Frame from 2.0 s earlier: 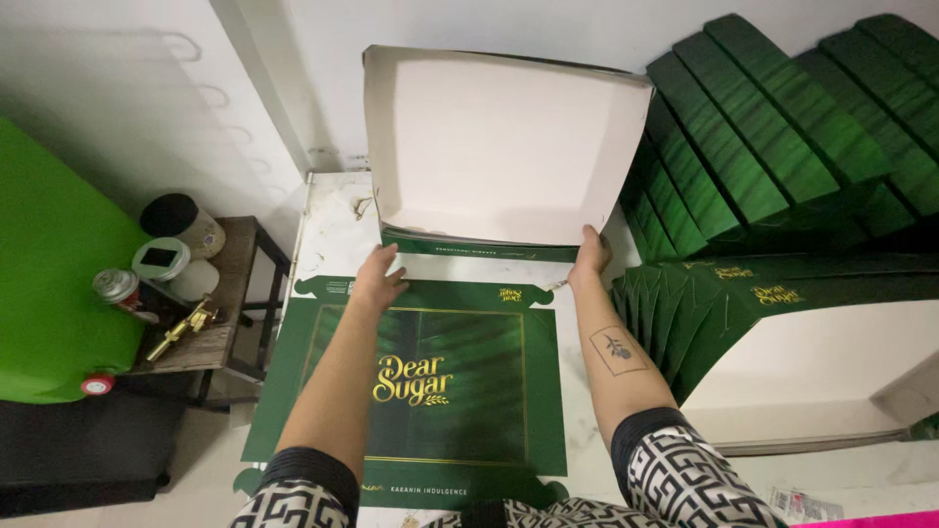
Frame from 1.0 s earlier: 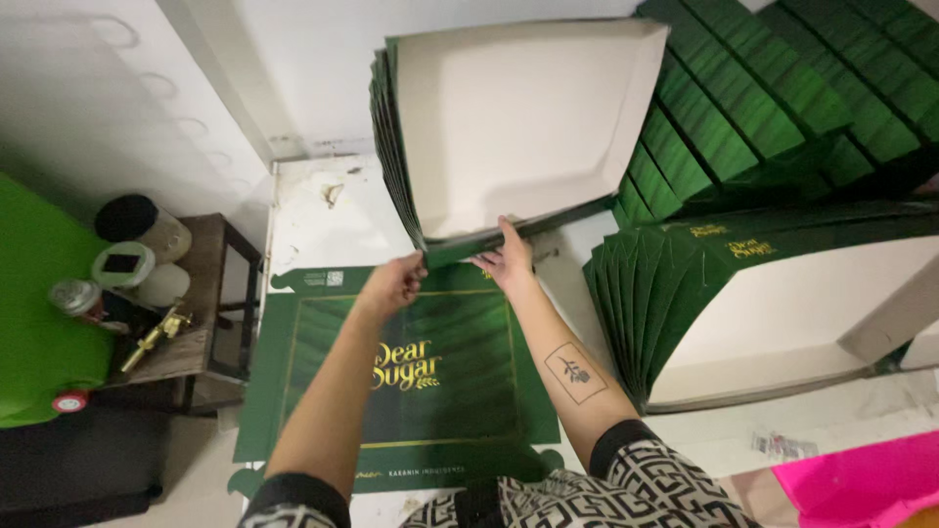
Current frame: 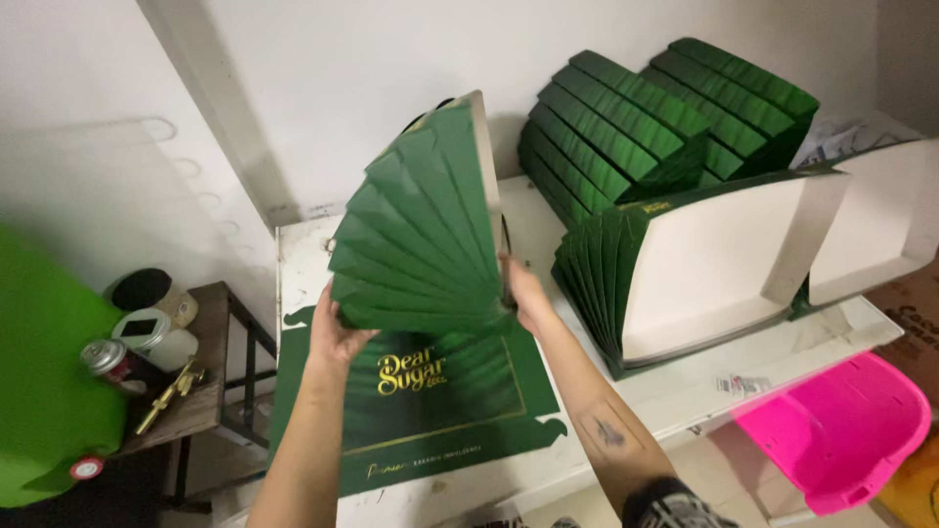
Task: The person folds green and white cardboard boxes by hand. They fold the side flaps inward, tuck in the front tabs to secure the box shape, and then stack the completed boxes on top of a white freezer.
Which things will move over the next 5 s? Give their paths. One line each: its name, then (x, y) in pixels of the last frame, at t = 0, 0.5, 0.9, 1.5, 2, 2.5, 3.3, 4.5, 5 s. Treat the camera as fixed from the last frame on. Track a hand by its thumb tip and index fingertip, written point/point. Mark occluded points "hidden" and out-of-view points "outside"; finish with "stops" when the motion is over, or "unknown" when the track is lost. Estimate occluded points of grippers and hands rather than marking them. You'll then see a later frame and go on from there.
stack of nested green boxes: (425, 227) (441, 213) (444, 202) (466, 191) (474, 147) (609, 64) (679, 75) (665, 82) (658, 83)
left hand: (330, 279)/(357, 278) (350, 283)/(388, 274) (357, 287)/(391, 265) (427, 271)/(443, 257) (434, 220)/(455, 206) (524, 97)/(540, 81) (644, 61)/(622, 59) (607, 81)/(576, 100) (592, 67)/(601, 78)
right hand: (503, 260)/(494, 262) (529, 152)/(512, 161) (441, 45)/(461, 54) (479, 103)/(503, 87) (549, 99)/(556, 58) (774, 21)/(743, 19) (767, 71)/(738, 84) (750, 49)/(717, 79) (741, 66)/(721, 72)

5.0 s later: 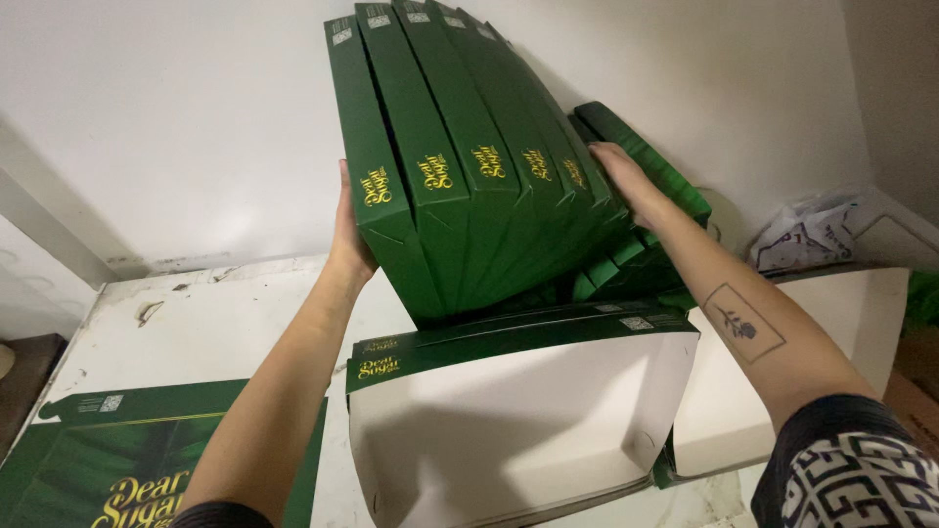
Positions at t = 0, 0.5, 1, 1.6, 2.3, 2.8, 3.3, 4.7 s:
stack of nested green boxes: (477, 169) (541, 153) (650, 110) (618, 151) (600, 163) (580, 175) (570, 174) (581, 156)
left hand: (335, 164)/(392, 162) (416, 83)/(436, 60) (499, 51)/(497, 20) (523, 103)/(472, 91) (517, 138)/(485, 101) (497, 134)/(478, 104) (504, 139)/(486, 109) (416, 170)/(409, 141)
right hand: (600, 146)/(589, 147) (676, 129)/(653, 134) (798, 65)/(785, 52) (735, 82)/(721, 84) (697, 104)/(682, 114) (698, 108)/(689, 113) (691, 118)/(680, 127) (674, 156)/(688, 126)

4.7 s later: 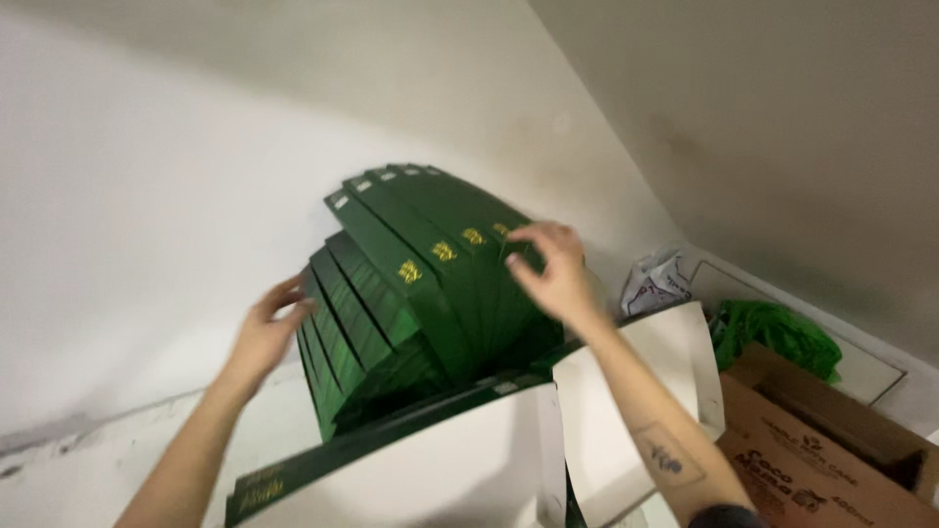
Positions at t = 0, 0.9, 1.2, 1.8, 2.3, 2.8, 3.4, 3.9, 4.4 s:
left hand: (307, 305)/(298, 280) outside outside outside outside outside outside outside outside
right hand: (512, 261)/(515, 239) outside outside outside outside outside outside outside outside

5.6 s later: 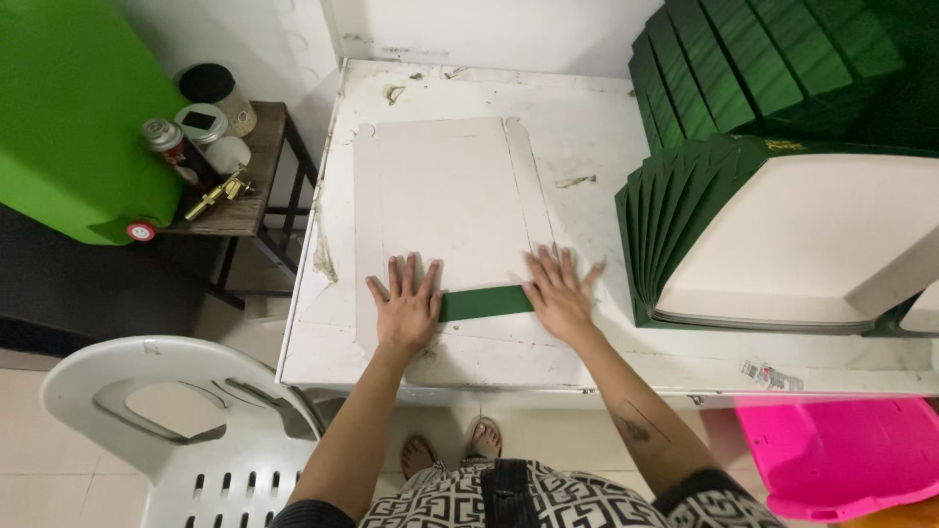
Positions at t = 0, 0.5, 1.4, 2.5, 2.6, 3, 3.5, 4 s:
flat green and white box blank: (448, 223) (431, 224) (411, 231) (426, 226) (425, 226) (434, 227) (436, 238) (442, 231)
left hand: (440, 294)/(435, 262) (448, 314)/(453, 280) (421, 367)/(438, 298) (343, 327)/(348, 311) (341, 320)/(344, 309) (373, 319)/(368, 301) (387, 295)/(387, 282) (402, 299)/(386, 258)
right hand: (524, 284)/(531, 253) (459, 323)/(472, 296) (472, 327)/(470, 292) (476, 297)/(476, 277) (477, 291)/(476, 279) (473, 280)/(479, 287) (470, 282)/(475, 275) (367, 296)/(363, 261)

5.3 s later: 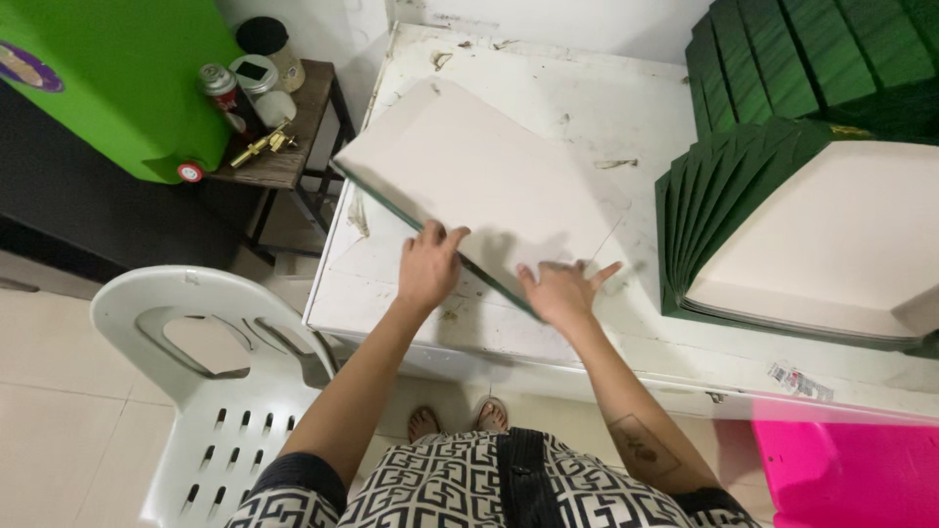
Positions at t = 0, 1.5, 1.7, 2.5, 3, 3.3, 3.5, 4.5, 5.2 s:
flat green and white box blank: (477, 198) (467, 185) (466, 188) (489, 176) (500, 175) (490, 177) (496, 178) stops
left hand: (450, 255)/(461, 234) (452, 244)/(445, 220) (468, 227)/(455, 195) (418, 231)/(421, 190) (417, 234)/(422, 210) (454, 308)/(460, 269) (453, 292)/(459, 272) (458, 251)/(467, 219) (465, 246)/(464, 214)
right hand: (522, 270)/(541, 285) (482, 251)/(486, 227) (468, 256)/(475, 220) (493, 241)/(508, 209) (446, 312)/(438, 283) (496, 290)/(497, 271) (508, 300)/(511, 276) (486, 249)/(489, 212) (548, 239)/(553, 212)

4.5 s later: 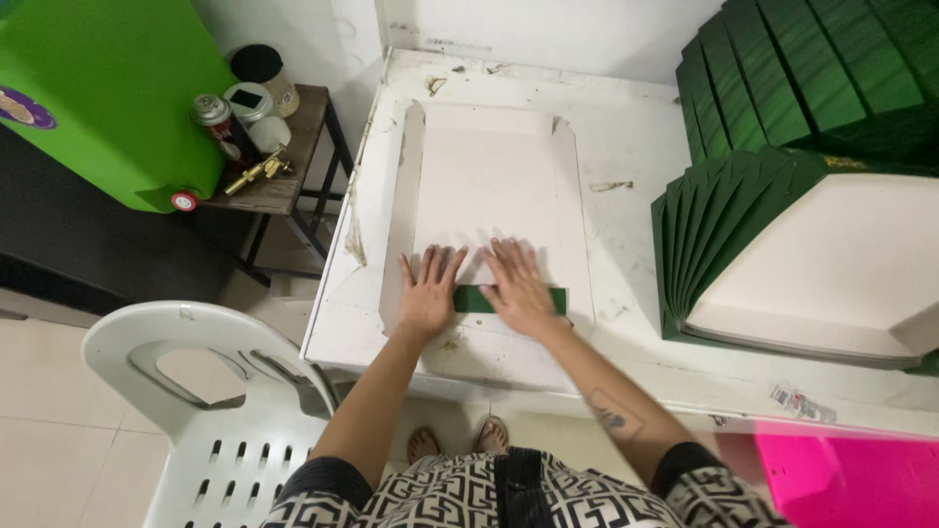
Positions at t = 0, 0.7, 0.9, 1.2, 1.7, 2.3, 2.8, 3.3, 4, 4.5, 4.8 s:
flat green and white box blank: (489, 208) (492, 211) (482, 209) (448, 208) (445, 209) (457, 216) (455, 220) (452, 213) (445, 217) (452, 216) (472, 210)
left hand: (452, 284)/(461, 252) (459, 280)/(457, 248) (420, 260)/(411, 230) (476, 309)/(466, 258) (427, 314)/(430, 290) (385, 310)/(387, 292) (386, 287)/(366, 286) (399, 281)/(417, 245) (412, 281)/(408, 246) (430, 275)/(416, 240) (419, 272)/(403, 219)
right hand: (481, 284)/(482, 246) (543, 272)/(548, 243) (532, 289)/(538, 257) (484, 310)/(486, 279) (509, 300)/(509, 271) (518, 281)/(511, 279) (496, 266)/(503, 268) (493, 258)/(490, 233) (392, 271)/(396, 236) (534, 251)/(549, 221) (532, 266)/(547, 271)

